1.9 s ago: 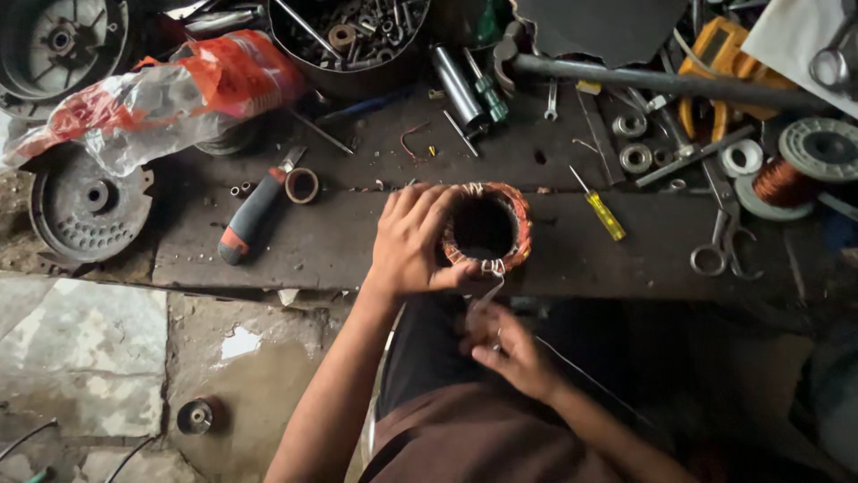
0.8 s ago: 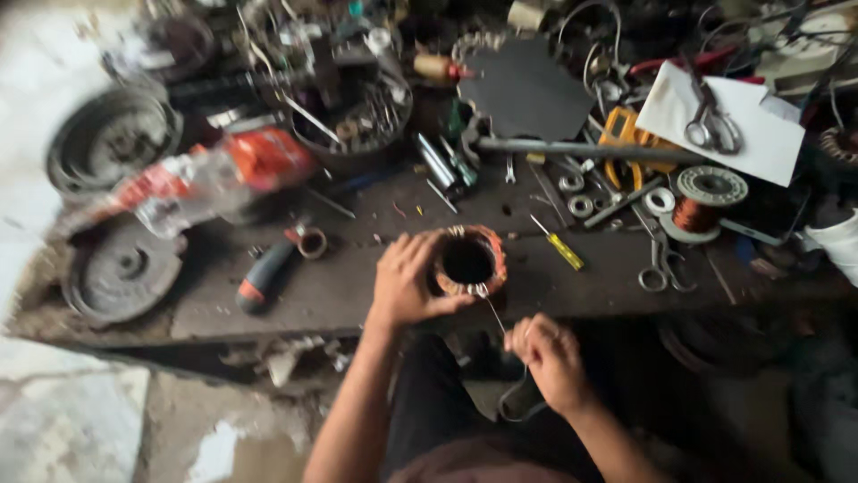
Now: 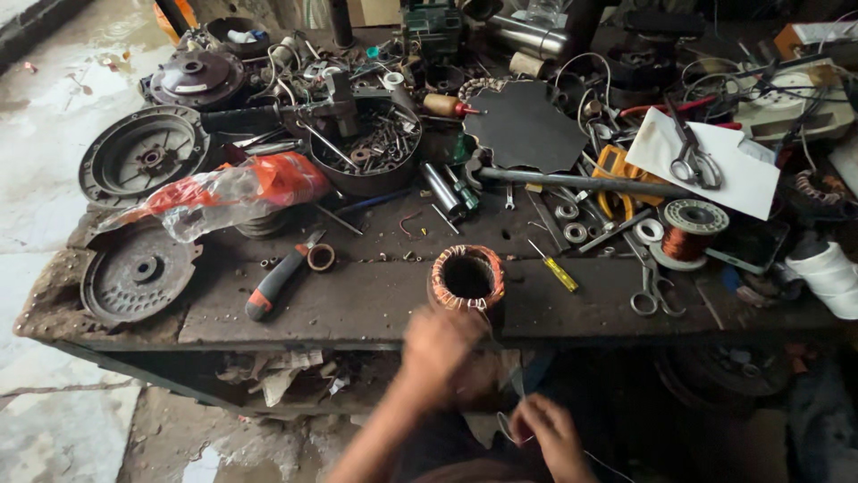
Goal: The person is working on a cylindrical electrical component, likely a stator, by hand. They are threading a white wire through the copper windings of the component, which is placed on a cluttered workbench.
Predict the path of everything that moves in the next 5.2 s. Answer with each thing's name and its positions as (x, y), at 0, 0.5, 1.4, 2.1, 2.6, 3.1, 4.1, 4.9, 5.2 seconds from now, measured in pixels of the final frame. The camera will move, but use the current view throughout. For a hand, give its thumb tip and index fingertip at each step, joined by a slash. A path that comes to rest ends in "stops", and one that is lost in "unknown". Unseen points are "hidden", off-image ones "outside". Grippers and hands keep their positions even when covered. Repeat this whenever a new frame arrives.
white lacing thread: (515, 382) (539, 377) (474, 359) (497, 346) (465, 330) (452, 289) (438, 244) (437, 256) (437, 256)
twisted copper wire needle: hidden (605, 402) (557, 378) (584, 371) (587, 374) (574, 320) (543, 193) (503, 194) (495, 191)
left hand: (489, 353)/(492, 320) (494, 352)/(479, 342) (530, 386)/(518, 339) (474, 337)/(459, 322) (410, 298)/(406, 316) (391, 267)/(385, 288) (388, 267)/(382, 284) stops
right hand: (519, 394)/(514, 413) (604, 400)/(600, 401) (555, 384)/(551, 388) (583, 375)/(576, 382) (585, 371)/(579, 377) (634, 302)/(630, 301) (510, 218)/(509, 215) (489, 229)/(487, 226) (484, 231)/(485, 229)

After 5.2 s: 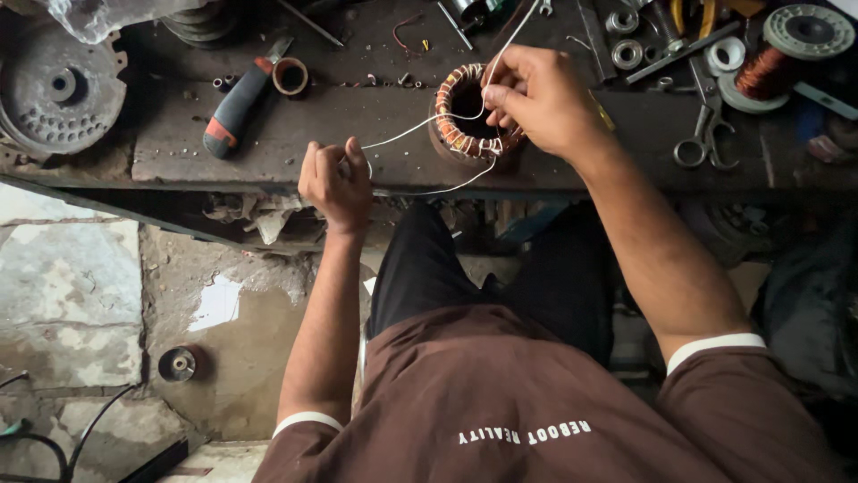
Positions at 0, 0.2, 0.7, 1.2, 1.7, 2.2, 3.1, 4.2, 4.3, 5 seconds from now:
white lacing thread: (416, 129) (417, 132) (463, 115) (461, 114) (463, 110) (473, 123) (474, 111) (487, 119) (484, 119) (490, 103)
twisted copper wire needle: (509, 24) (510, 26) (511, 23) (496, 28) (492, 21) (490, 22) (487, 23) (537, 101) hidden hidden
left hand: (351, 137)/(342, 158) (357, 135)/(346, 156) (448, 98)/(421, 108) (443, 99)/(429, 100) (446, 98)/(431, 100) (458, 114)/(435, 98) (456, 111)/(435, 97) (455, 96)/(432, 110) (449, 98)/(432, 110) (455, 99)/(435, 100)
right hand: (486, 93)/(487, 89) (488, 91)/(486, 87) (483, 89)/(484, 83) (478, 91)/(481, 91) (476, 85)/(478, 83) (492, 97)/(498, 94) (480, 103)/(486, 101) (492, 122)/(497, 118) (485, 122)/(490, 115) (488, 104)/(491, 99)

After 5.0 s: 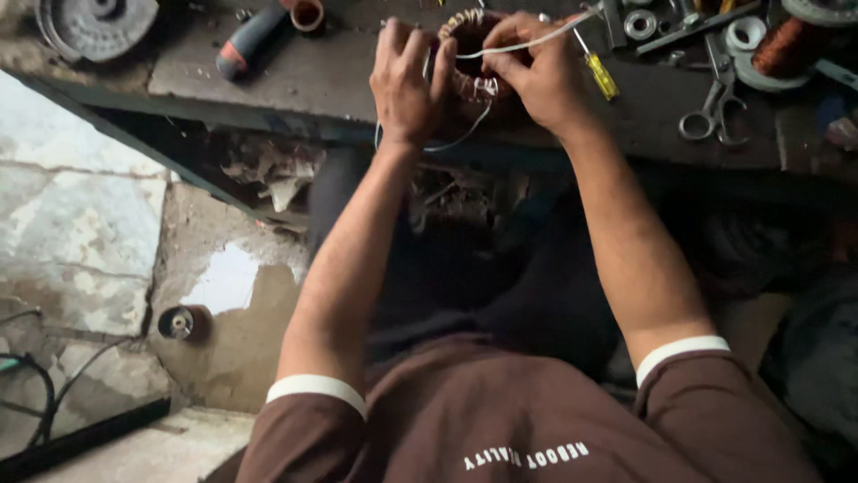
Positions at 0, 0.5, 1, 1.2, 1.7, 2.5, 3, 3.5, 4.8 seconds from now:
copper-wound stator: (477, 56) (486, 55) (487, 52) (487, 53) (493, 20) (491, 37) (497, 44) (496, 39) (490, 35)
white lacing thread: (485, 52) (484, 54) (503, 55) (504, 63) (517, 16) (516, 62) (501, 67) (502, 47) (494, 29)
twisted copper wire needle: hidden hidden (562, 62) (553, 70) (586, 6) (558, 38) (561, 35) (537, 1) (529, 39)
left hand: (450, 43)/(433, 44) (451, 33)/(443, 19) (450, 23)/(450, 13) (451, 25)/(450, 19) (491, 73)/(465, 2) (476, 96)/(480, 64) (474, 65)/(470, 55) (484, 40)/(483, 45) (466, 20)/(462, 31)
right hand: (483, 54)/(487, 49) (497, 52)/(499, 44) (501, 52)/(503, 33) (499, 58)/(509, 33) (522, 35)/(520, 23) (514, 38)/(516, 32) (522, 46)/(525, 37) (499, 10)/outside (503, 36)/(514, 31)

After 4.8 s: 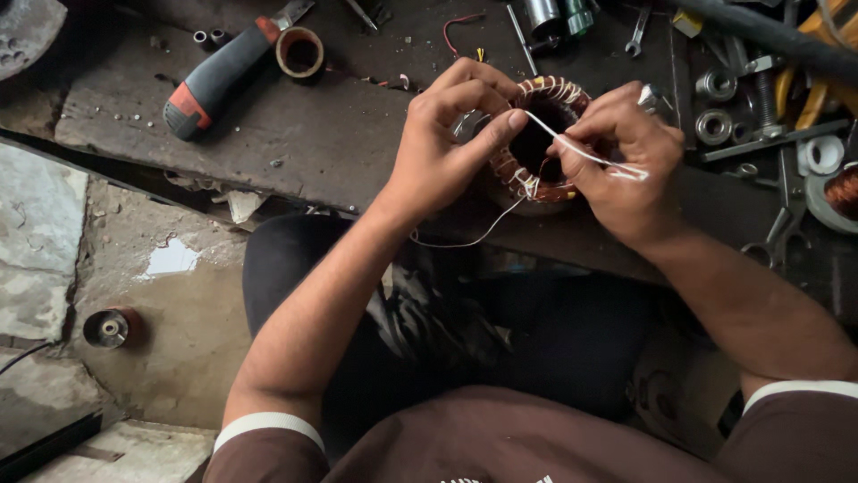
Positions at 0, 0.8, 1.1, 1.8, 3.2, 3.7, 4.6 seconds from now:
copper-wound stator: (544, 141) (539, 143) (541, 142) (542, 143) (553, 140) (549, 144) (554, 164)
white lacing thread: (550, 131) (555, 175) (553, 178) (548, 183) (554, 181) (554, 168) (553, 194)
twisted copper wire needle: (590, 152) (598, 147) (601, 152) (576, 163) (584, 153) (589, 161) (597, 176)
left hand: (518, 120)/(508, 122) (530, 133)/(493, 66) (530, 122)/(502, 90) (514, 131)/(498, 92) (523, 133)/(511, 90) (520, 130)/(509, 88) (532, 147)/(513, 112)
right hand: (557, 138)/(573, 136) (566, 132)/(581, 129) (561, 136)/(576, 133) (563, 143)/(576, 139) (552, 165)/(559, 147) (554, 162)/(549, 144) (548, 183)/(555, 170)

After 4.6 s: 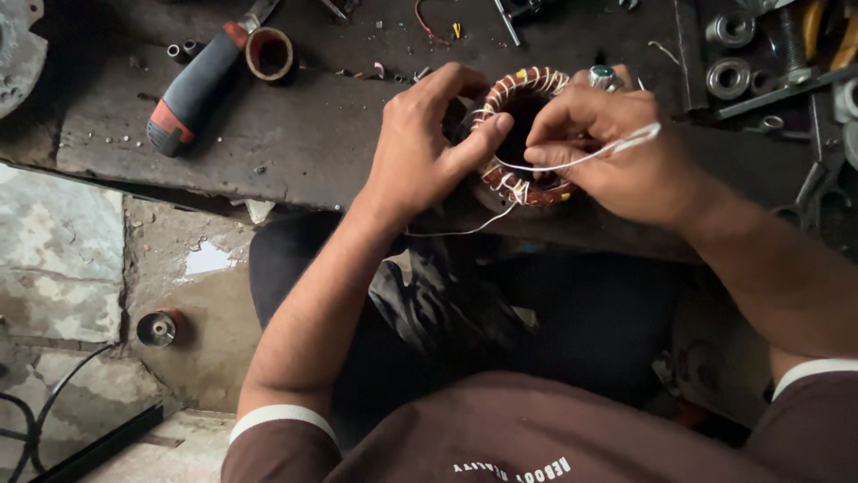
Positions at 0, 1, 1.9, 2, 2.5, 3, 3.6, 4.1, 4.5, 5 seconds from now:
copper-wound stator: (531, 137) (537, 135) (528, 133) (528, 134) (527, 130) (527, 130) (527, 130) (527, 130) (534, 130) (543, 153)
white lacing thread: (536, 169) (537, 166) (563, 177) (563, 181) (573, 131) (558, 180) (559, 190) (560, 190) (579, 176) (569, 252)
twisted copper wire needle: (583, 144) (600, 143) (610, 142) (613, 134) (627, 69) (617, 99) (542, 118) (562, 100) (625, 76) (578, 173)
left hand: (504, 122)/(482, 84) (508, 107)/(472, 75) (515, 160)/(511, 140) (513, 154)/(508, 136) (487, 122)/(477, 119) (455, 89)/(453, 99) (498, 129)/(492, 118) (494, 110)/(474, 92) (517, 88)/(472, 103) (516, 155)/(487, 91)
right hand: (529, 158)/(536, 142) (528, 159)/(541, 143) (553, 121)/(572, 102) (556, 117)/(581, 99) (575, 68)/(599, 65) (578, 84)/(599, 76) (560, 110)/(580, 100) (573, 91)/(593, 81) (592, 82)/(612, 74) (605, 169)/(626, 165)

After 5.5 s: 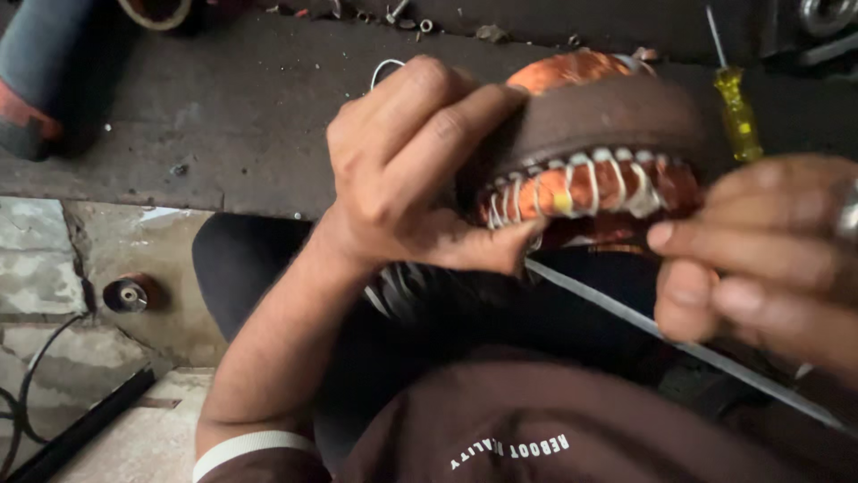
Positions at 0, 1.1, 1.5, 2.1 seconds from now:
copper-wound stator: (587, 158) (570, 146) stops
white lacing thread: (623, 311) (579, 328) (574, 338) (590, 319)
twisted copper wire needle: (637, 250) (616, 313) (609, 285) (608, 276)
left hand: (553, 197)/(506, 86) (526, 186)/(490, 75) (522, 188)/(487, 86) (518, 187)/(488, 73)
right hand: (630, 264)/(707, 276) (605, 262)/(606, 252) (603, 236)/(619, 217) (583, 238)/(603, 217)

